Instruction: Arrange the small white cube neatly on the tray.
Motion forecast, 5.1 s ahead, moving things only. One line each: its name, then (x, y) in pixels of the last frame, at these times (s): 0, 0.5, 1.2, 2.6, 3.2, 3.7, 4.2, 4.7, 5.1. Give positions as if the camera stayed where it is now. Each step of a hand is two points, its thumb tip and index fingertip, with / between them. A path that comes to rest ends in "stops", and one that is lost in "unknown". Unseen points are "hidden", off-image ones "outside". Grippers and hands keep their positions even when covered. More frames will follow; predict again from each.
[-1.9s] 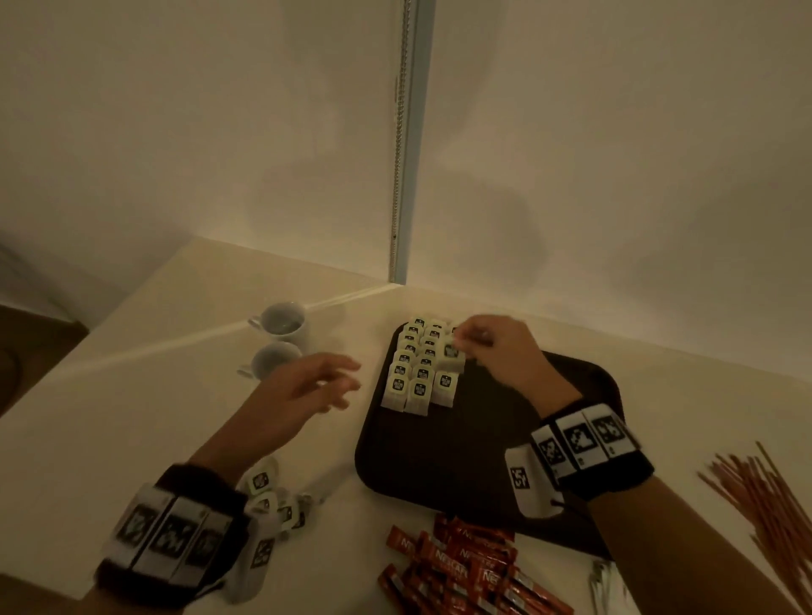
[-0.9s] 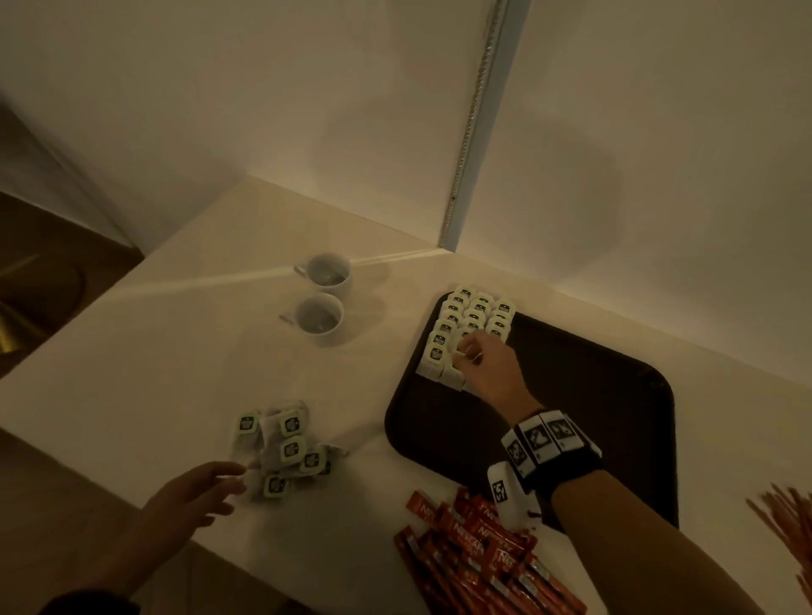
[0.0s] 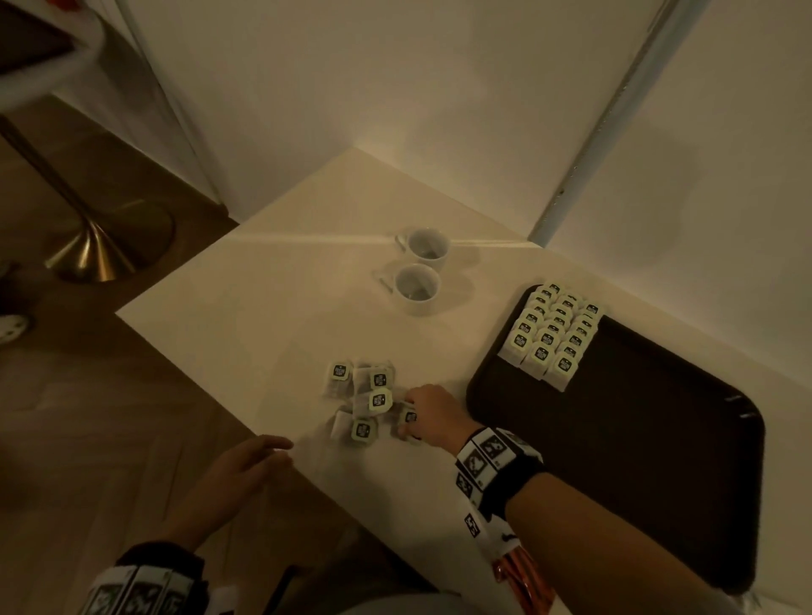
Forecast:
small white tea bag: (409, 418) (460, 324) (607, 295) (612, 286) (517, 358) (524, 354) stops
small white tea bag: hidden (449, 350) (528, 304) (527, 295) (475, 281) (488, 290) (548, 277) (596, 249) (634, 219)
small white tea bag: hidden hidden (510, 322) hidden hidden hidden (498, 310) (525, 254) (542, 241)
left hand: (279, 456)/(294, 450) (408, 343)/(414, 337) (539, 278)/(543, 258) (513, 229)/(551, 256) (448, 226)/(500, 251) (473, 241)/(519, 267) (546, 267)/(553, 282) (570, 272)/(562, 262) (591, 252)/(590, 230)
right hand: (398, 426)/(407, 408) (441, 337)/(444, 321) (584, 286)/(590, 273) (613, 271)/(616, 265) (527, 347)/(526, 347) (542, 293)/(543, 289) (549, 266)/(551, 269) (570, 268)/(575, 252) (637, 202)/(637, 195)

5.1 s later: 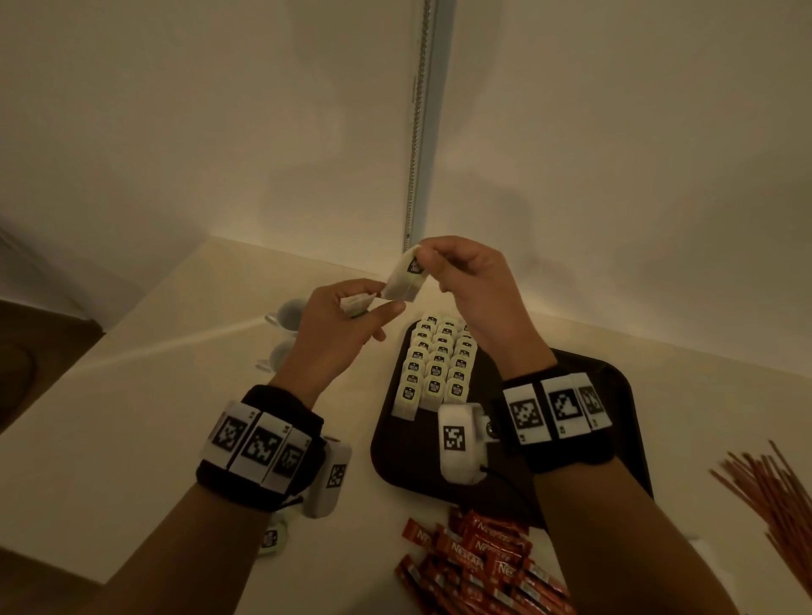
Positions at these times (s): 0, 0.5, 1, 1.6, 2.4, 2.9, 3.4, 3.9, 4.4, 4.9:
small white tea bag: (406, 275) (416, 246) (422, 261) (448, 384) (428, 404) stops
small white tea bag: (358, 304) (362, 278) (380, 295) (346, 348) (349, 351) (382, 329) (400, 290) (420, 251) (415, 276) (422, 274)
left hand: (402, 302)/(396, 283) (407, 269)/(404, 242) (427, 285)/(427, 275) (340, 297)/(367, 306) (314, 289)/(377, 309) (392, 329)/(394, 325) (399, 261)/(403, 256) (420, 277)/(420, 254) (426, 281)/(427, 261) (432, 293)/(436, 277)
right hand: (418, 253)/(414, 248) (415, 223)/(421, 222) (417, 235)/(422, 232) (452, 370)/(448, 368) (424, 357)/(428, 357) (394, 320)/(401, 317) (412, 264)/(407, 264) (428, 217)/(428, 216) (415, 252)/(407, 252) (430, 241)/(425, 244)

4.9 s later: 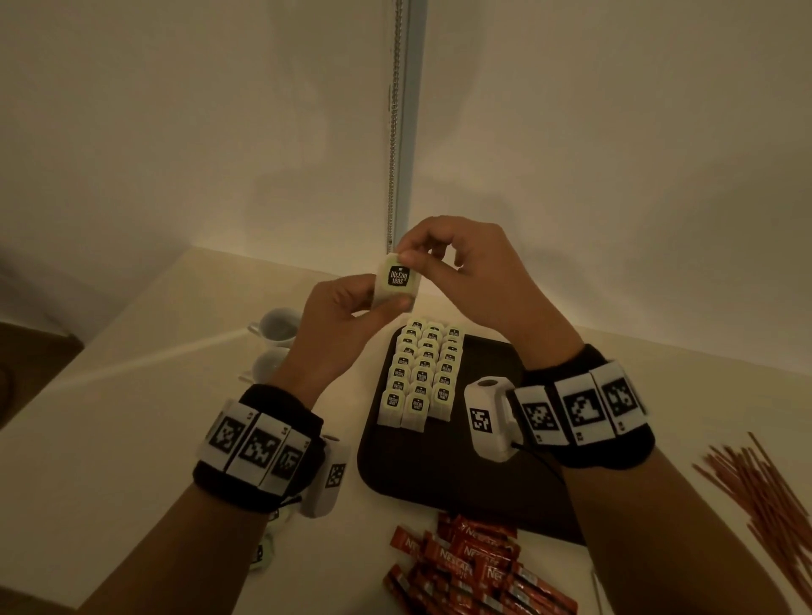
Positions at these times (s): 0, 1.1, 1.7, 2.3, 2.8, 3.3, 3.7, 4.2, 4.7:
small white tea bag: (397, 281) (440, 421) stops
small white tea bag: hidden (268, 516) (268, 516) (268, 516) (268, 516) (301, 449) (362, 343) (372, 285) (375, 279)
small white tea bag: hidden (259, 486) (259, 486) (259, 486) (280, 447) (305, 400) (328, 356) (346, 305) (348, 308)
small white tea bag: hidden hidden hidden hidden hidden hidden (312, 360) (327, 316) (329, 320)
left hand: (408, 300)/(412, 284) (200, 585)/(215, 569) (226, 523)/(224, 505) (245, 480)/(245, 474) (264, 522)/(260, 490) (315, 475)/(301, 459) (371, 370)/(362, 350) (401, 306)/(390, 297) (391, 312)/(387, 302)
right hand: (404, 249)/(399, 252) (451, 404)/(450, 402) (415, 409)/(414, 406) (416, 460)/(410, 460) (412, 458)/(405, 458) (380, 450)/(376, 446) (371, 332)/(368, 326) (363, 255)/(362, 251) (372, 248)/(373, 249)

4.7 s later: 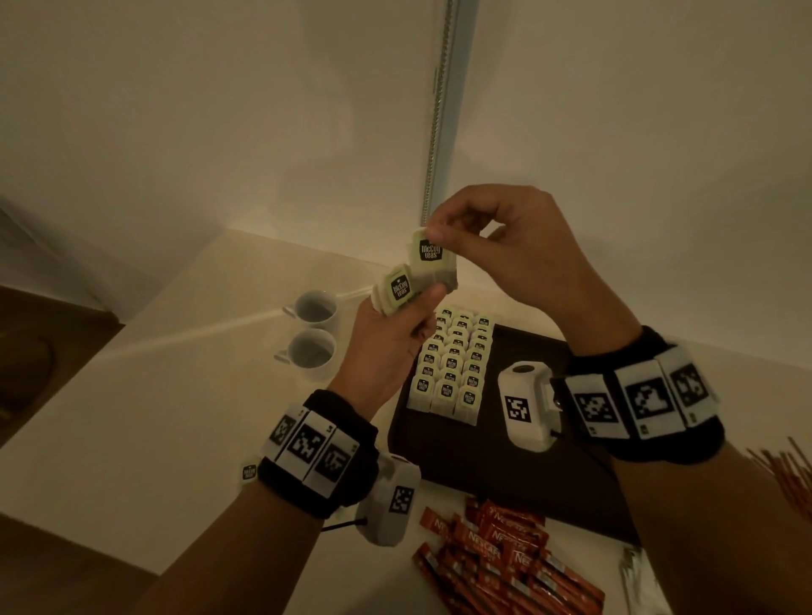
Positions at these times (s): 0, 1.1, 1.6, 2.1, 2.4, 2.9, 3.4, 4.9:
small white tea bag: (433, 257) (419, 405) stops
small white tea bag: (398, 288) (348, 327) (373, 325) (406, 265) (412, 261) (410, 263) (415, 269) (442, 410)
small white tea bag: (381, 298) hidden hidden (374, 300) (382, 292) (382, 297) (382, 295) (371, 332)
left hand: (441, 293)/(440, 282) (310, 297)/(370, 328) (344, 292)/(397, 314) (419, 293)/(416, 286) (425, 282)/(424, 280) (426, 283)/(426, 276) (434, 288)/(431, 275) (330, 293)/(396, 310)
right hand: (429, 227)/(429, 228) (429, 390)/(430, 388) (380, 312)/(384, 299) (384, 238)/(384, 232) (389, 232)/(391, 228) (392, 234)/(397, 233) (396, 240)/(402, 237) (427, 320)/(428, 324)

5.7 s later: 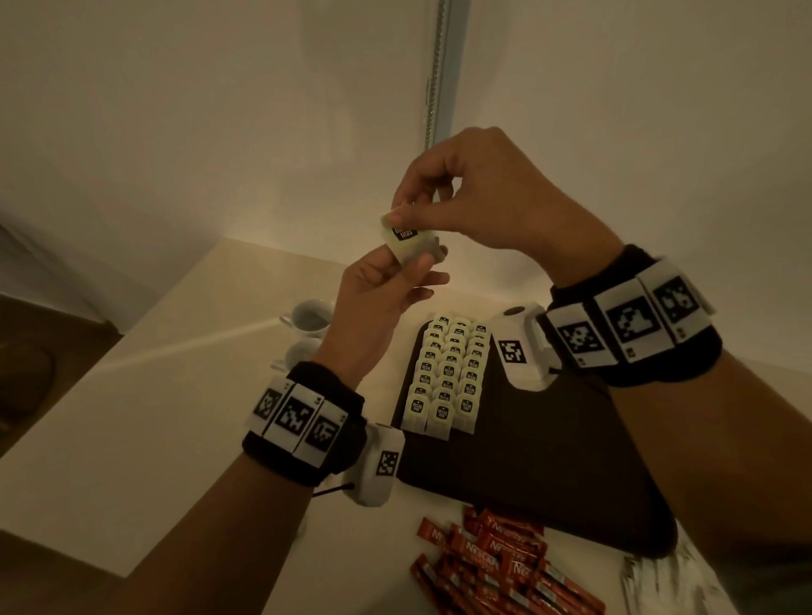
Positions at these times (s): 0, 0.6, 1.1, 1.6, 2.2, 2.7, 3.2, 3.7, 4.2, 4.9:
small white tea bag: (411, 240) (418, 261) (446, 300) (471, 435) (462, 425) stops
small white tea bag: hidden hidden hidden (285, 526) (285, 526) (278, 527) (276, 522) (349, 384) (418, 273) (425, 243)
small white tea bag: hidden hidden hidden hidden (250, 485) (246, 483) (245, 461) (339, 415) (398, 309) (409, 291)
small white tea bag: hidden hidden hidden hidden hidden hidden hidden hidden (378, 307) (392, 294)
left hand: (431, 254)/(436, 241) (449, 283)/(440, 250) (446, 332)/(438, 298) (273, 488)/(281, 481) (223, 505)/(232, 495) (257, 486)/(226, 476) (258, 467)/(242, 480) (342, 353)/(385, 381) (428, 304)/(425, 295) (439, 277)/(443, 275)
right hand: (387, 211)/(390, 207) (404, 236)/(409, 231) (440, 282)/(442, 279) (475, 425)/(475, 419) (456, 406)/(463, 399) (276, 532)/(275, 500) (279, 536)/(282, 522) (352, 404)/(345, 366) (419, 252)/(421, 247) (402, 239)/(405, 208)

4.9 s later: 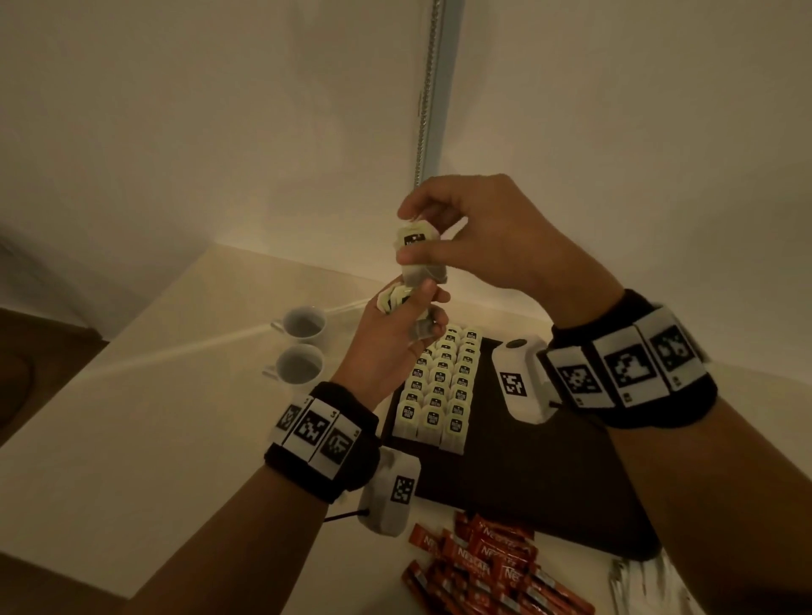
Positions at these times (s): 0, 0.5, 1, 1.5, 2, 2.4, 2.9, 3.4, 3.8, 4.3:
small white tea bag: (420, 252) (417, 250) (422, 245) (419, 426) (405, 432) stops
small white tea bag: (402, 299) (399, 299) (398, 296) (327, 358) (322, 360) (357, 359) (394, 287) (408, 259) (411, 273) (416, 274)
small white tea bag: (386, 302) (383, 303) (381, 300) (365, 324) (350, 343) (341, 357) (360, 322) (377, 297) (379, 299) (374, 311)
left hand: (432, 285)/(436, 283) (428, 283)/(436, 280) (430, 283)/(433, 279) (299, 311)/(348, 333) (277, 320)/(347, 338) (321, 311)/(388, 335) (393, 290)/(402, 291) (423, 281)/(428, 278) (427, 273)/(435, 278) (428, 299)/(420, 282)
right hand: (397, 248)/(400, 219) (400, 231)/(410, 233) (402, 219)/(405, 215) (424, 411)/(419, 407) (413, 416)/(413, 412) (364, 340)/(368, 328) (394, 266)/(391, 262) (394, 230)/(397, 226) (397, 242)/(398, 241) (413, 244)/(413, 242)

